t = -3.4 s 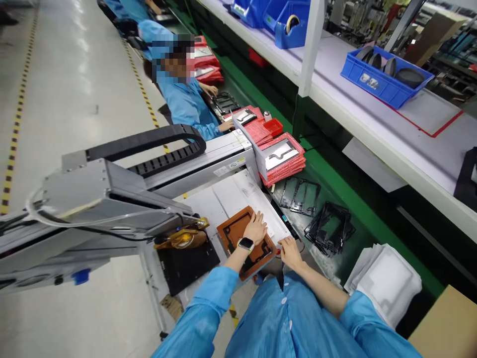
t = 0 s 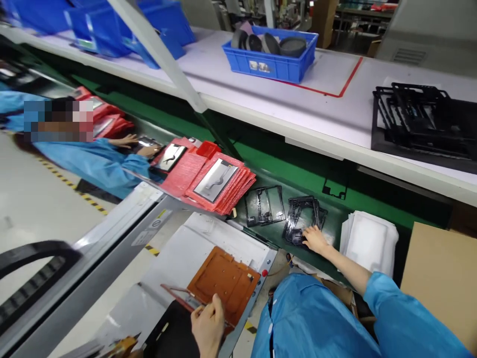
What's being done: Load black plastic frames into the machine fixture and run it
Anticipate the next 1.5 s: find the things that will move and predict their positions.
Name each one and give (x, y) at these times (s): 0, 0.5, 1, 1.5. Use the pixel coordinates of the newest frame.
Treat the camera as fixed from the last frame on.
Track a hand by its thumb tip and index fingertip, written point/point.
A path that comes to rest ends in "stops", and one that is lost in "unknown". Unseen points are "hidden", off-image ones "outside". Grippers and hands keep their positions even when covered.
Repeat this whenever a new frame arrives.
black plastic frame: (304, 219) (300, 215) (230, 276) (229, 271)
left hand: (220, 297)/(222, 315) (214, 303)/(221, 321) (224, 306)/(231, 321) (236, 292)/(241, 302)
right hand: (303, 240)/(304, 236) (299, 241)/(295, 240) (248, 290)/(248, 292) (254, 300)/(247, 302)

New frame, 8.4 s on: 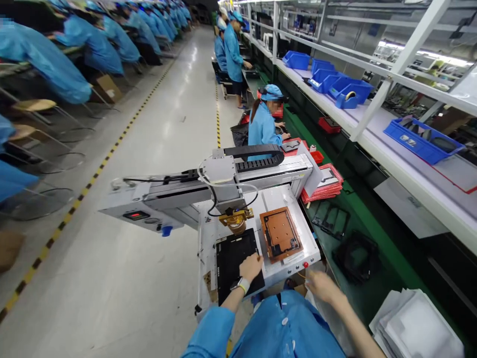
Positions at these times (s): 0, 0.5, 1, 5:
black hinged fixture lid: (238, 265) (238, 263) (206, 278) hidden
left hand: (262, 257)/(259, 262) (259, 252)/(256, 256) (204, 266)/(198, 276) unknown
right hand: (309, 286)/(307, 282) (308, 291)/(304, 291) (244, 296)/(241, 284) (322, 231)/(318, 229)

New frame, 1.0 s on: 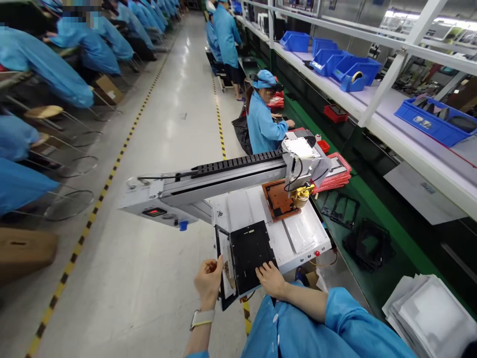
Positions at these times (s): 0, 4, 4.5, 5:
black plastic frame: hidden (331, 207) (328, 207) (324, 222)
right hand: (261, 282)/(257, 272) (331, 220)/(326, 218) (329, 218)/(327, 217) (322, 245)/(320, 243)

